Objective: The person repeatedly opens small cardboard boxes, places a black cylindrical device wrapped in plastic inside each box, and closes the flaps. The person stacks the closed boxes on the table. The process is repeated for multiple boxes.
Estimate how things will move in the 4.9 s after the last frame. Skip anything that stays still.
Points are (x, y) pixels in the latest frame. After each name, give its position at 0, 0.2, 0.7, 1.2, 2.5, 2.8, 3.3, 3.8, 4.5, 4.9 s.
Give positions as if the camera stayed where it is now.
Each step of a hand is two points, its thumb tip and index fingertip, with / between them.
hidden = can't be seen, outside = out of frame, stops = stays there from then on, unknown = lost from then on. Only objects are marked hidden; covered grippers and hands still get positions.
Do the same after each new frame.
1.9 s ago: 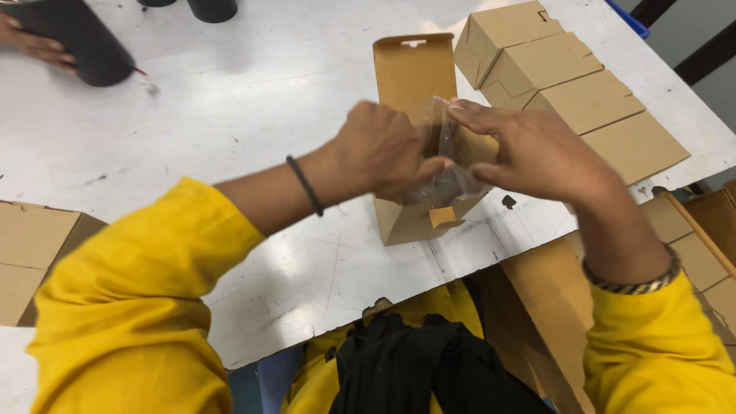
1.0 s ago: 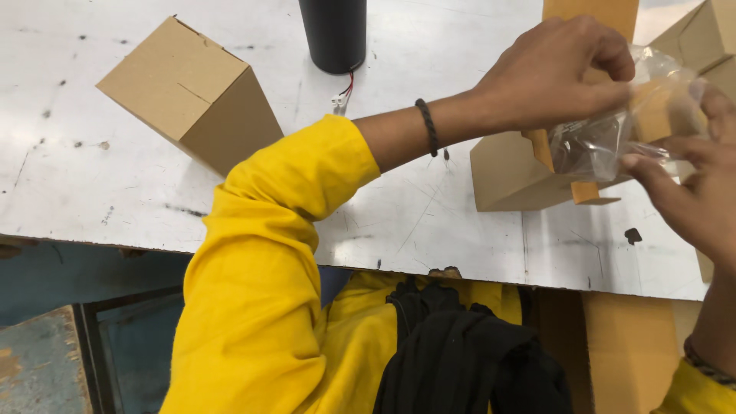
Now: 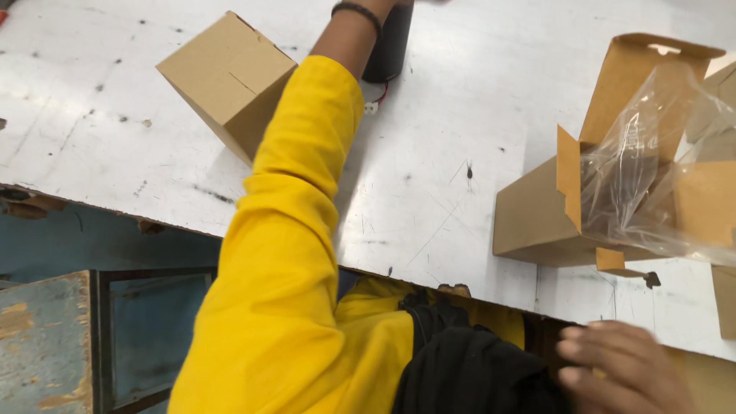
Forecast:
small brown cardboard box: (587, 201) (587, 201) (587, 201) (587, 201) (587, 201) (583, 226) (555, 209) (607, 180) stops
clear plastic bag: (655, 173) (655, 173) (655, 173) hidden (659, 242) (670, 228) (581, 197) (595, 213) (607, 186) (606, 196)
black cylindrical device with wires: (398, 33) (405, 31) (731, 238) outside outside outside (706, 171) (653, 173) (668, 176) (638, 190)
right hand: (585, 383)/(573, 362) (559, 360)/(569, 356) outside outside outside outside (732, 263)/(713, 117) (611, 231)/(662, 120) (642, 224)/(682, 102) (607, 212)/(669, 101)

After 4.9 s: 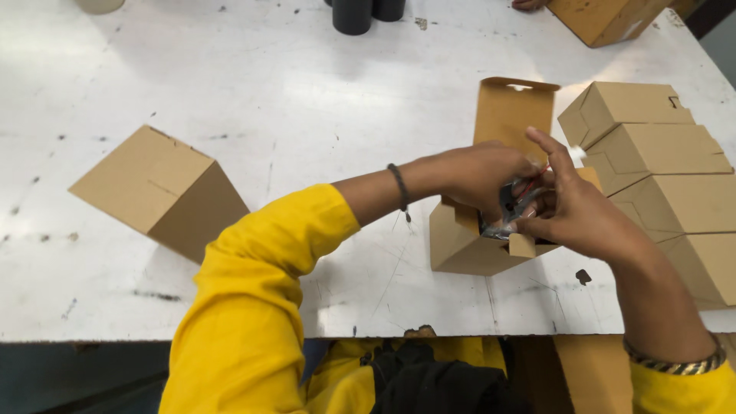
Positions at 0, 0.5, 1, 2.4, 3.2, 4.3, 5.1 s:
small brown cardboard box: (489, 224) (489, 224) (489, 224) (489, 224) (489, 224) (523, 212) (528, 218)
clear plastic bag: (514, 209) (505, 187) (530, 180) (522, 195) (514, 181) (539, 169) (539, 169)
black cylindrical device with wires: (514, 209) (516, 188) stops
left hand: (501, 223)/(529, 190) (520, 228)/(518, 213) (543, 247)/(537, 206) (537, 245)/(539, 228) (528, 247)/(546, 215) (508, 263)/(528, 214) (516, 260)/(521, 230)
right hand: (516, 223)/(533, 130) (530, 206)/(543, 123) (599, 182)/(614, 128) (495, 178)/(500, 187) (554, 232)/(530, 168) (536, 197)/(537, 178) (546, 206)/(554, 194)

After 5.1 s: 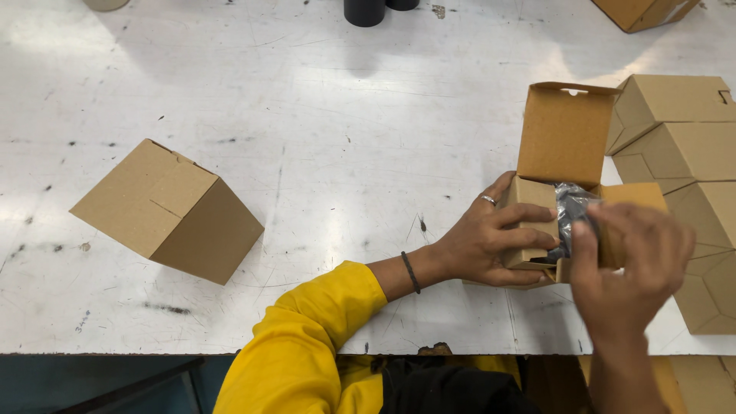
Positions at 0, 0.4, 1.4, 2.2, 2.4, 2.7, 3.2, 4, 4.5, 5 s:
small brown cardboard box: (554, 230) (555, 230) (544, 228) (550, 235) (546, 234) (546, 236) (541, 237) (541, 240) (545, 239) (565, 298)
clear plastic bag: (573, 213) (573, 213) (655, 229) hidden hidden hidden hidden hidden hidden hidden
black cylindrical device with wires: (573, 221) (573, 221) (656, 232) hidden hidden hidden hidden hidden hidden hidden
left hand: (542, 283)/(547, 250) (535, 286)/(548, 248) (533, 273)/(532, 238) (534, 262)/(549, 216) (533, 252)/(535, 226) (531, 253)/(532, 228) (532, 258)/(534, 255) (530, 261)/(526, 255) (543, 281)/(528, 256) (545, 313)/(580, 230)
right hand: (576, 225)/(586, 212) (556, 284)/(592, 251) (549, 277)/(588, 244) (579, 269)/(627, 229) (543, 266)/(597, 238) (537, 259)/(588, 239) (535, 274)/(580, 260) (531, 286)/(549, 279) (551, 276)/(623, 210) (555, 340)/(602, 304)

